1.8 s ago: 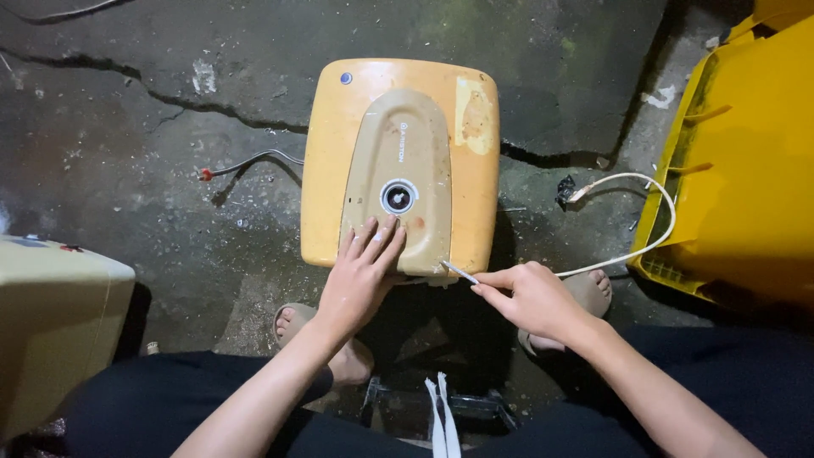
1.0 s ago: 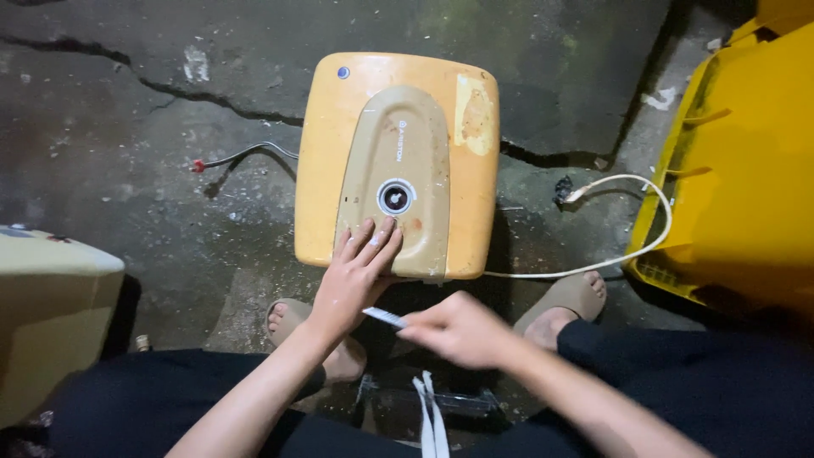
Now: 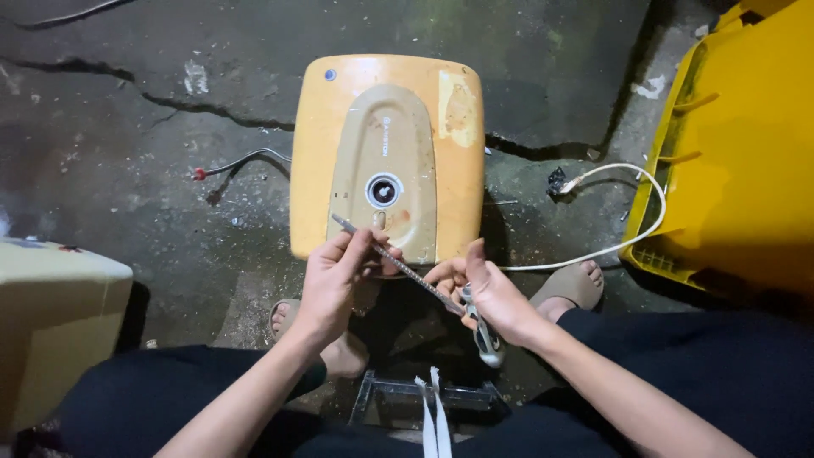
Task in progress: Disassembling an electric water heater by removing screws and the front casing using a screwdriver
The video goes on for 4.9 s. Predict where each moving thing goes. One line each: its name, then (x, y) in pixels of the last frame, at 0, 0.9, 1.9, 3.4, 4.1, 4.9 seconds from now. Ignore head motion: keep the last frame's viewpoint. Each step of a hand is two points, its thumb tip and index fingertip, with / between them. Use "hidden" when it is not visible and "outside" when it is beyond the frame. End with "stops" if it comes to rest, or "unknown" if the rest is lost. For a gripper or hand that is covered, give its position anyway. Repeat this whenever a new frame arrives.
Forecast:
screwdriver with grey handle: (439, 295) (435, 317) (435, 343) (426, 339) (407, 317) (468, 274)
left hand: (359, 229)/(376, 237) (425, 318)/(434, 313) (430, 346)/(426, 339) (399, 344)/(398, 332) (269, 204)/(327, 214) (359, 285)/(375, 235)
right hand: (475, 239)/(431, 279) (442, 266)/(414, 301) (431, 289)/(430, 339) (437, 356)/(444, 349) (432, 333)/(425, 335) (445, 293)/(444, 303)

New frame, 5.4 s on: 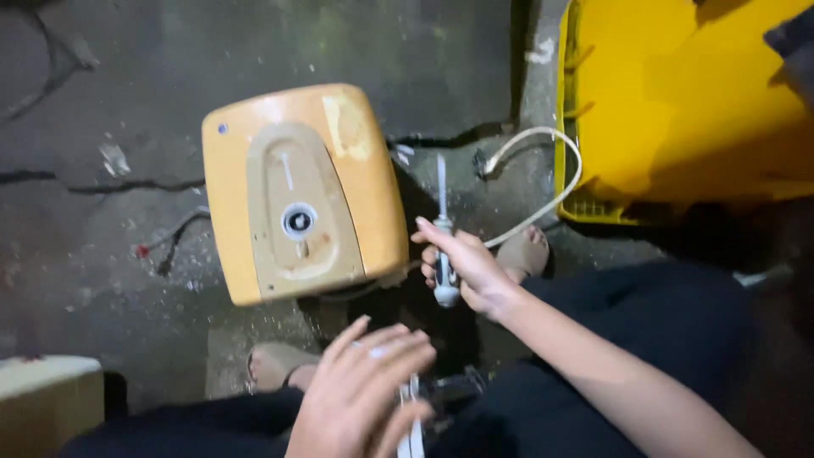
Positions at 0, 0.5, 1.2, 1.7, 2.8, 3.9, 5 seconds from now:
screwdriver with grey handle: (444, 232) (473, 261) (489, 244) (488, 157) (375, 222) (345, 294) (383, 232)
beige water heater front cover panel: (296, 206) (296, 206) (296, 206) (284, 232) (58, 374) (58, 374) (205, 297)
left hand: (439, 410)/(431, 352) (346, 237)/(328, 205) (321, 256)/(308, 240) (334, 314)/(303, 256) (233, 322)/(204, 277) (234, 289)/(249, 270) (263, 331)/(220, 314)
right hand: (427, 227)/(420, 242) (468, 265)/(471, 274) (487, 252)/(492, 255) (487, 166)/(475, 163) (364, 231)/(366, 226) (337, 296)/(335, 298) (384, 238)/(375, 242)

